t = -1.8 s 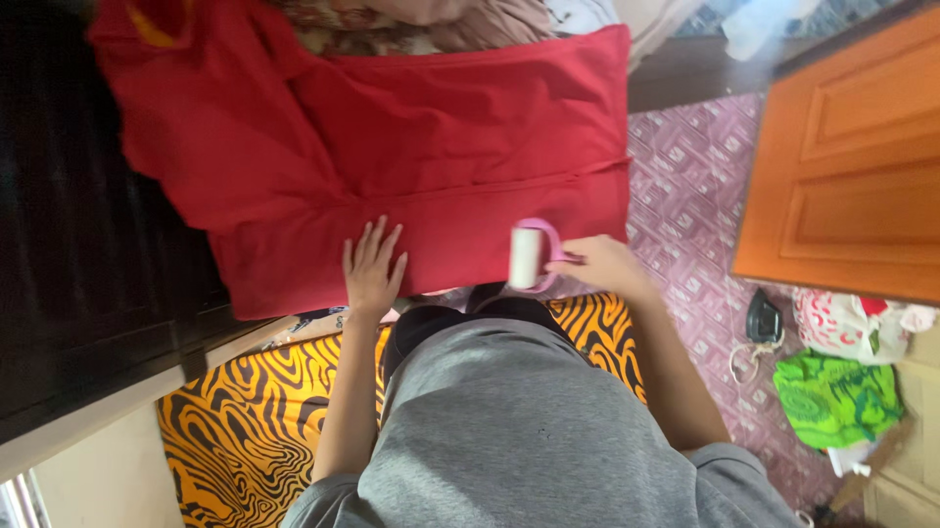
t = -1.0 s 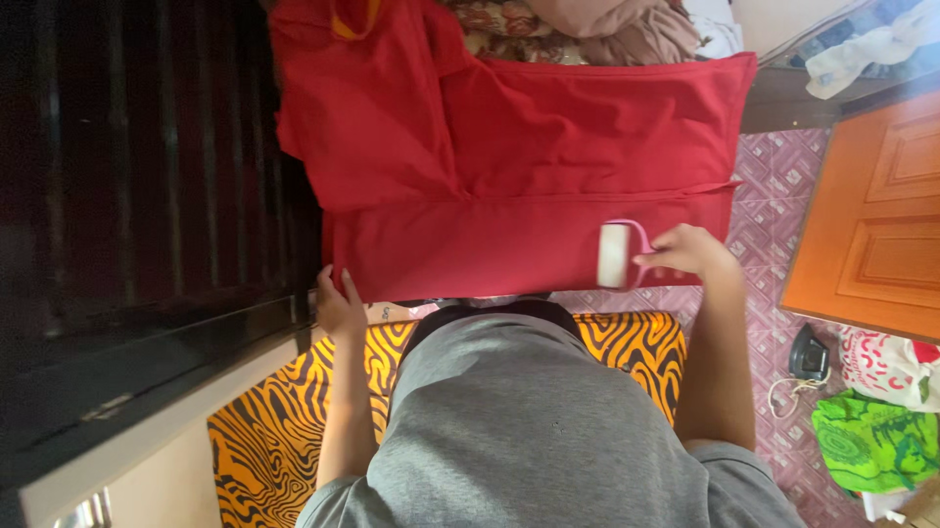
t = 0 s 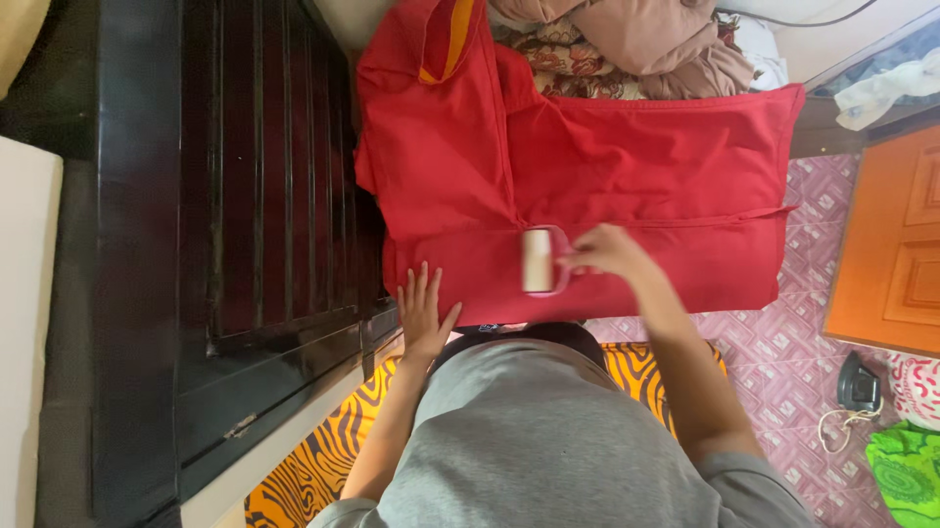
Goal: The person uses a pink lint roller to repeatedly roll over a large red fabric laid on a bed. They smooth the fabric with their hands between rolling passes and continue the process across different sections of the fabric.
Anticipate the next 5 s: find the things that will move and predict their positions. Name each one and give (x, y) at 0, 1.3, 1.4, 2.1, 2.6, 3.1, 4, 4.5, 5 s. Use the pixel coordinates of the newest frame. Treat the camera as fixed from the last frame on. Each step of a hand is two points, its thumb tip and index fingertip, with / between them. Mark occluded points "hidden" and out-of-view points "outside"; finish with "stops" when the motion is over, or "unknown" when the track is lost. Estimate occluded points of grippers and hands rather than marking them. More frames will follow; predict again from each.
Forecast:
pink lint roller: (552, 261) (573, 281) (523, 291) (662, 279) (576, 269) (676, 269) (736, 284) (696, 277) (741, 269)
left hand: (459, 304)/(435, 268) (432, 285)/(419, 257) (434, 281)/(426, 254) (486, 275)/(486, 250) (512, 274)/(519, 247) (519, 273)/(525, 247) stops
right hand: (559, 263)/(574, 268) (578, 288)/(591, 285) (530, 297)/(546, 289) (664, 281)/(682, 286) (589, 268)/(597, 272) (686, 276)/(698, 277) (749, 289)/(752, 292) (711, 282)/(709, 277) (751, 277)/(753, 292)

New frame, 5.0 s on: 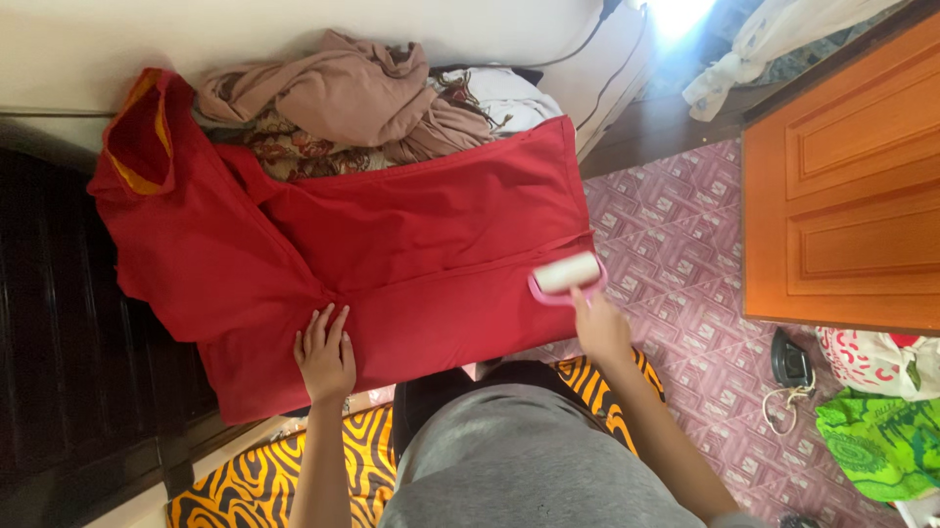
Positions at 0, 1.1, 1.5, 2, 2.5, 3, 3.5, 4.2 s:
pink lint roller: (570, 285) (596, 327) (566, 313) (454, 330) (480, 326) (334, 356) (425, 331) (284, 366)
left hand: (344, 334)/(346, 308) (342, 333)/(344, 306) (340, 335)/(341, 308) (336, 337)/(335, 310) (300, 359)/(281, 335) (246, 372)/(227, 376) (238, 373)/(212, 365) (254, 382)/(235, 355)
right hand: (576, 292)/(589, 305) (603, 343)/(593, 359) (577, 324)/(585, 326) (467, 331)/(476, 324) (486, 329)/(507, 324) (339, 359)/(361, 354) (428, 331)/(448, 332) (294, 367)/(312, 361)

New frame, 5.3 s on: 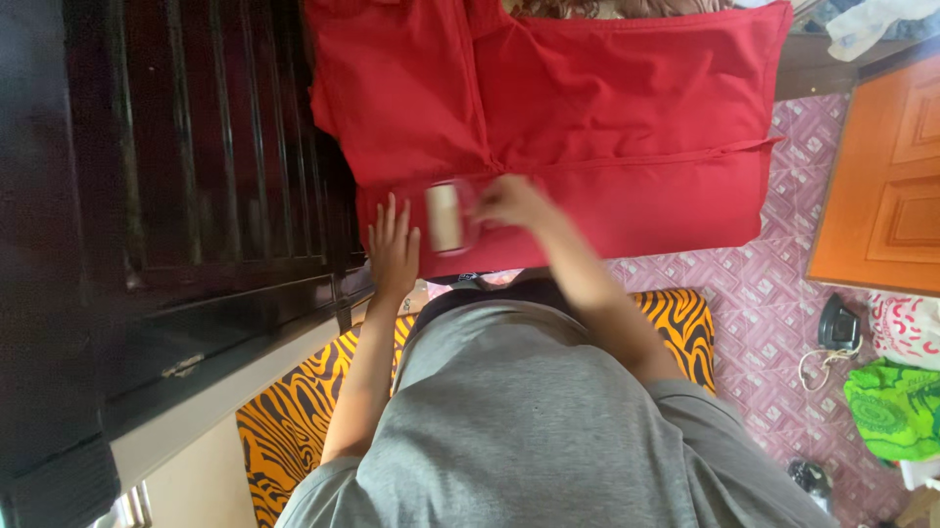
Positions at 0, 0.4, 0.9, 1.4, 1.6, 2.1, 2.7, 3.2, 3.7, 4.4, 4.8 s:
pink lint roller: (458, 217) (639, 201) (580, 208) (699, 198) (603, 207) (729, 200) (730, 217) (761, 207) (766, 172) (756, 243) (591, 249)
left hand: (415, 228)/(400, 196) (449, 220)/(438, 194) (516, 206)/(514, 174) (520, 204)/(515, 172) (518, 205)/(514, 173) (517, 210)/(511, 175) (517, 207)/(511, 170) (518, 205)/(510, 170) (517, 205)/(509, 170) (516, 211)/(507, 176) (512, 210)/(501, 177)
right hand: (473, 215)/(486, 218) (649, 200)/(661, 202) (600, 204)/(601, 208) (714, 197)/(720, 204) (619, 204)/(625, 208) (749, 201)/(750, 207) (728, 231)/(748, 229) (755, 229)/(778, 208) (760, 192)/(761, 197) (772, 261)/(773, 260) (609, 251)/(613, 239)

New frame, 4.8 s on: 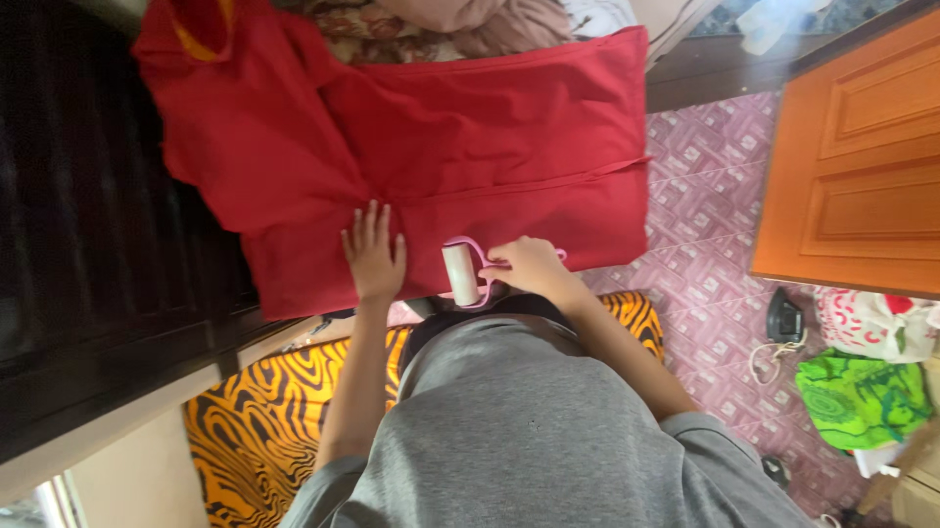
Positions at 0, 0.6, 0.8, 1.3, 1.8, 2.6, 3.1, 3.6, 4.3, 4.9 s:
pink lint roller: (473, 273) (519, 256) (390, 267) (354, 261) (378, 246) (541, 229) (462, 234) (632, 216) (610, 214) (637, 180)
left hand: (401, 238)/(386, 207) (287, 299)/(267, 287) (281, 293)/(267, 281) (298, 276)/(286, 247) (290, 275)/(283, 244) (320, 258)/(303, 236) (410, 236)/(404, 204) stops
right hand: (487, 274)/(496, 261) (522, 259)/(534, 252) (385, 269)/(413, 263) (357, 260)/(375, 261) (376, 248)/(395, 240) (544, 230)/(558, 233) (475, 231)/(494, 231) (642, 216)/(659, 211) (625, 217)/(629, 217) (651, 189)/(633, 221)

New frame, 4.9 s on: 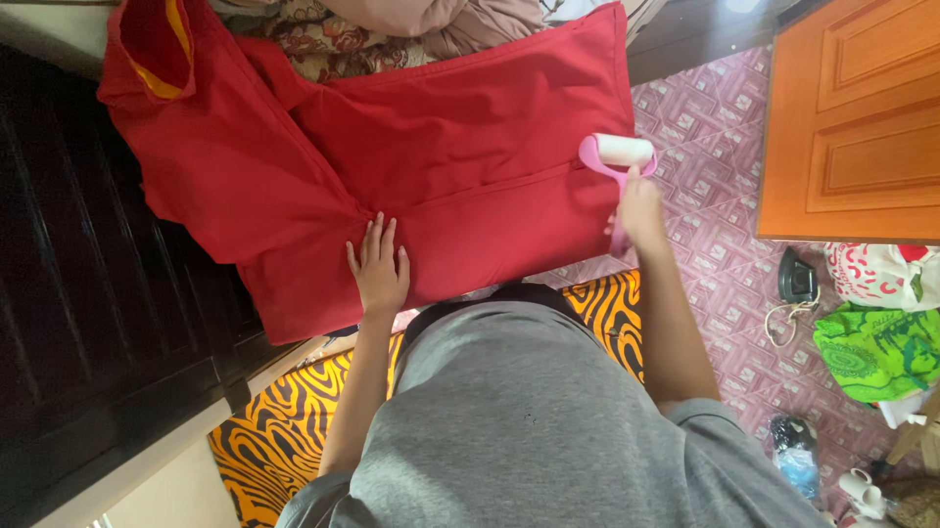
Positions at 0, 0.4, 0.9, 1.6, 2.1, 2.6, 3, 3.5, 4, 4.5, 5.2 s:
pink lint roller: (620, 164) (636, 218) outside outside outside stops
left hand: (401, 252)/(390, 221) (315, 276)/(279, 262) (277, 277)/(233, 273) (280, 280)/(239, 278) (281, 278)/(240, 277) (277, 275)/(238, 282) (272, 307)/(245, 290) (268, 316)/(257, 306) (262, 324)/(257, 314) (264, 338)/(263, 328) (412, 247)/(408, 222)
right hand: (635, 172)/(621, 206) (658, 216)/(652, 237) (465, 27)/(491, 2) outside (186, 157)/(125, 110) (269, 125)/(256, 79) (582, 218)/(596, 204) (560, 185)/(580, 186) (585, 183)/(592, 189) (591, 183)/(601, 190) (489, 208)/(500, 169)

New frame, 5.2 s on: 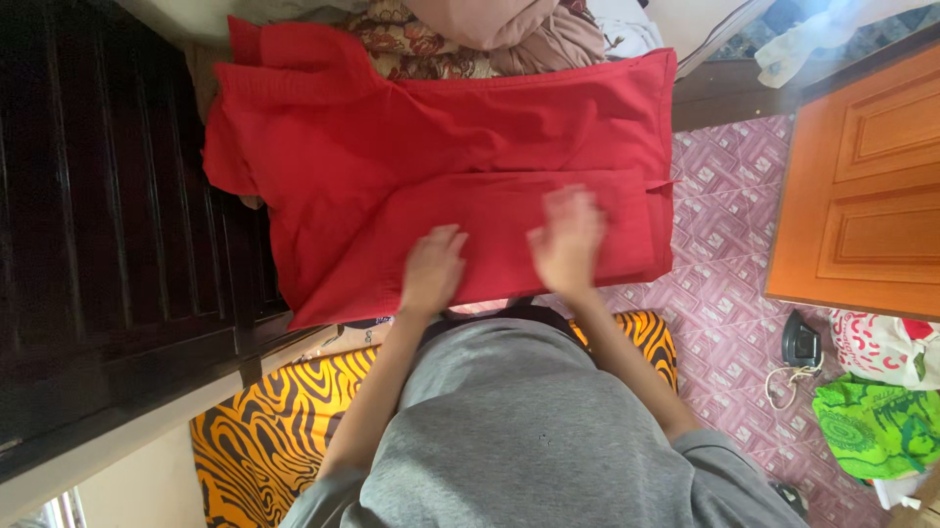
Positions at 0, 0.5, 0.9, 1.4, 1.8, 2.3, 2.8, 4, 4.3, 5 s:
pink lint roller: outside outside outside outside outside outside outside outside outside (526, 225)
left hand: (452, 263)/(452, 238) (381, 279)/(357, 250) (317, 321)/(302, 316) (336, 325)/(329, 325) (361, 314)/(347, 292) (375, 300)/(363, 269) (424, 271)/(421, 236) (418, 232)/(395, 198) (418, 232)/(402, 200) (418, 291)/(403, 251)
right hand: (534, 235)/(552, 199) (596, 205)/(619, 173) (494, 213)/(507, 180) (431, 197)/(443, 200) (399, 259)/(391, 237) (471, 215)/(476, 179) (497, 244)/(508, 205) (605, 133)/(648, 109) (485, 13)/outside (552, 226)/(570, 224)

